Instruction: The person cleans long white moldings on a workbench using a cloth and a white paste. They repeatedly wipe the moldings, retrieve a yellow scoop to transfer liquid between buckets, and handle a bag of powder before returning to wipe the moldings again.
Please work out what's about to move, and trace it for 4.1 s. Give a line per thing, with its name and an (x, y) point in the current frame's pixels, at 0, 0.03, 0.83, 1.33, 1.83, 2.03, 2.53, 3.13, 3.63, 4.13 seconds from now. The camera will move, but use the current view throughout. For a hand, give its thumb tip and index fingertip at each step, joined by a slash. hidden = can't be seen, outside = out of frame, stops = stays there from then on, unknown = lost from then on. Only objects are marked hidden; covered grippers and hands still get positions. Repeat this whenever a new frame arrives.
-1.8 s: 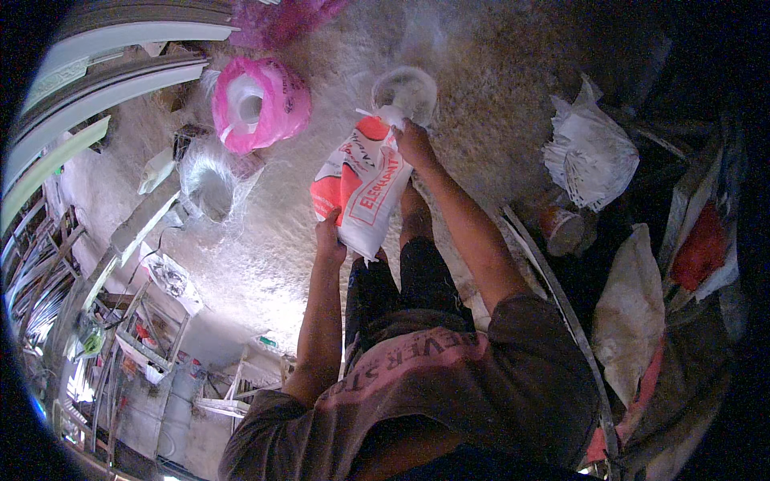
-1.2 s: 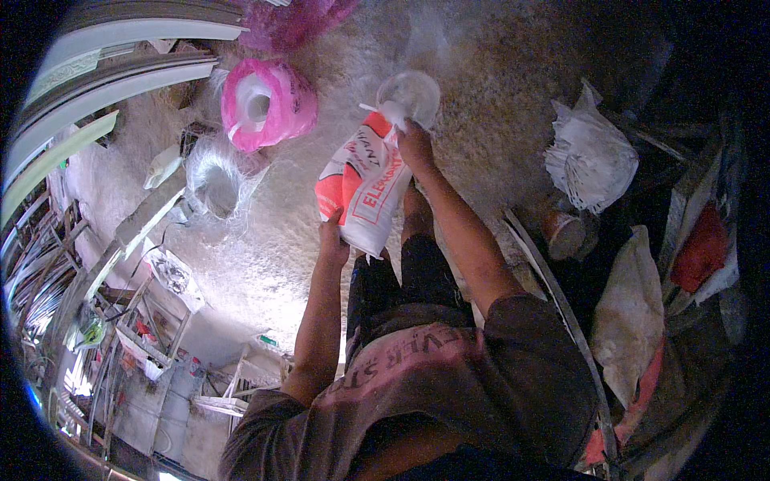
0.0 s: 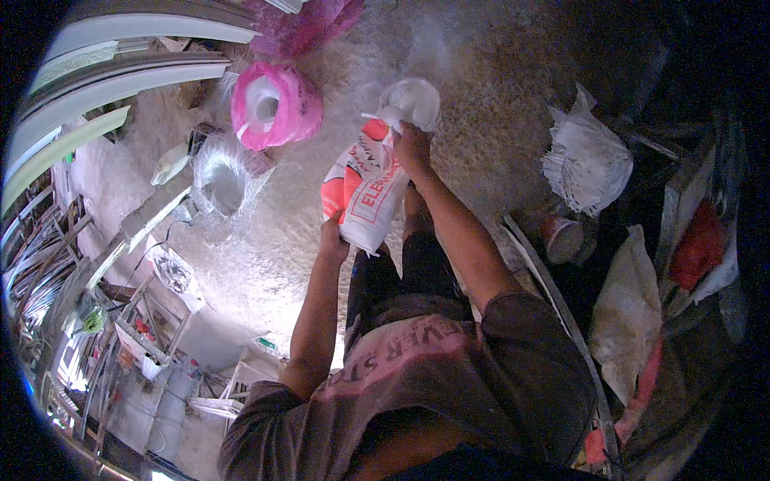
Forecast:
white and red powder bag: (367, 184) (367, 186) (363, 187) (302, 147) (274, 215) hidden hidden hidden hidden hidden
left hand: (343, 210)/(353, 207) (343, 210)/(353, 208) (336, 203)/(346, 200) (247, 234)/(250, 223) (333, 332)/(336, 326) (308, 339)/(310, 334) (240, 332)/(243, 327) (224, 342)/(227, 338) (205, 356)/(207, 351) (214, 375)/(215, 373)
right hand: (392, 134)/(400, 127) (392, 134)/(400, 127) (389, 92)/(404, 90) (297, 149)/(308, 130) (208, 245)/(204, 237) (170, 276)/(168, 269) (62, 280)/(61, 269) (66, 289)/(61, 278) (161, 305)/(160, 296) (174, 361)/(174, 357)

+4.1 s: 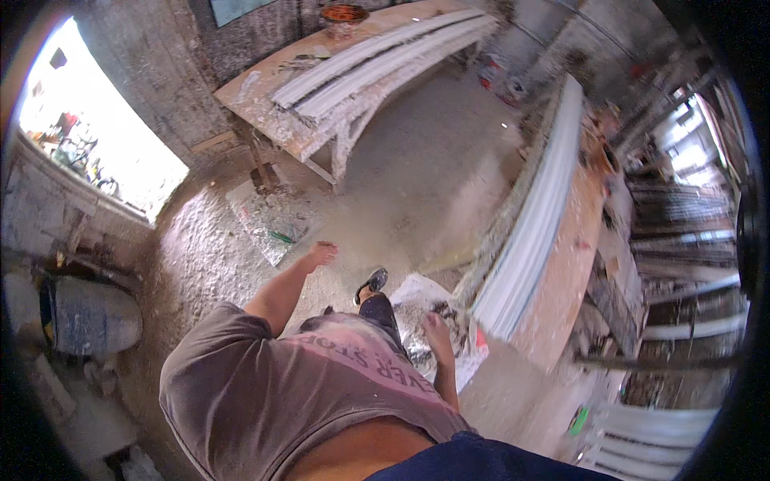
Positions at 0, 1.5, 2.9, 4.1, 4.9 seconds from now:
yellow-handled metal scraper: (302, 61) (302, 61) (509, 28) (455, 21) (462, 20)
left hand: (334, 248)/(336, 247) (299, 69)/(299, 63) (505, 26)/(510, 24) (471, 11)/(469, 12) (471, 12)/(469, 13)
right hand: (421, 320)/(425, 315) (450, 198)/(448, 199) (511, 22)/(506, 25) (482, 16)/(480, 16) (487, 23)/(486, 25)

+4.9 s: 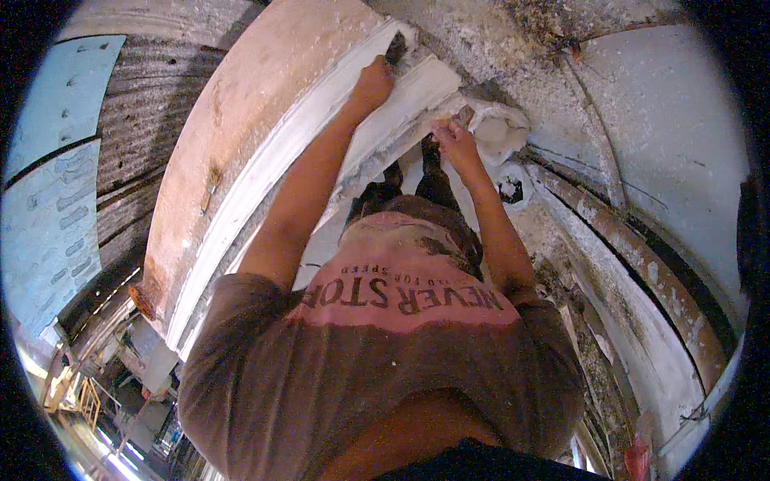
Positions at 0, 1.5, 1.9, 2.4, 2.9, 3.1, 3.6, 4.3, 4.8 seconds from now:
yellow-handled metal scraper: (392, 54) (443, 53) (429, 56) (414, 35) (486, 76) (478, 98) (474, 100) (477, 82) (472, 82)
left hand: (385, 72)/(380, 68) (384, 61)/(353, 47) (385, 55)/(355, 40) (385, 57)/(353, 42) (420, 81)/(389, 56) (433, 96)/(399, 72) stops
right hand: (433, 128)/(433, 125) (446, 58)/(449, 53) (439, 52)/(443, 46) (426, 36)/(431, 29) (497, 83)/(503, 75) (494, 108)/(499, 103) (487, 110)/(495, 106) (484, 89)/(491, 86) (489, 90)/(492, 86)

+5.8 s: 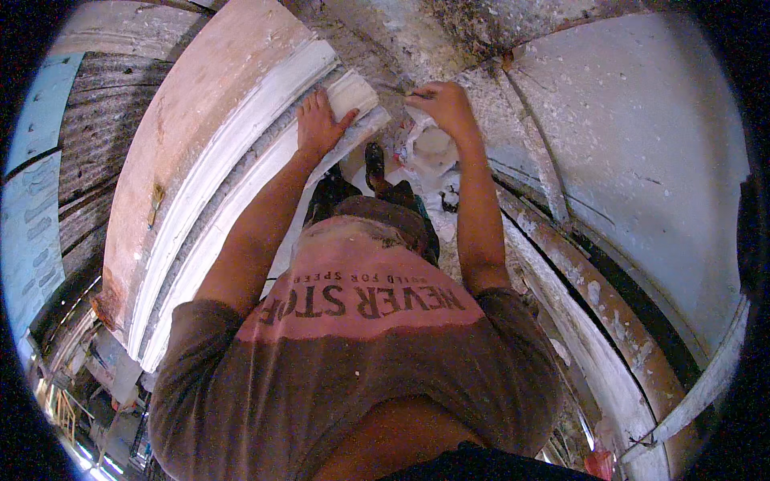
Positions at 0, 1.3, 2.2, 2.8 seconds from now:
yellow-handled metal scraper: (404, 93) (298, 160) (334, 132) (365, 107)
left hand: (355, 112)/(321, 89) (293, 179)/(291, 174) (330, 152)/(325, 148) (357, 132)/(351, 124)
right hand: (406, 101)/(414, 95) (361, 181)/(362, 176) (378, 166)/(377, 163) (380, 143)/(365, 144)

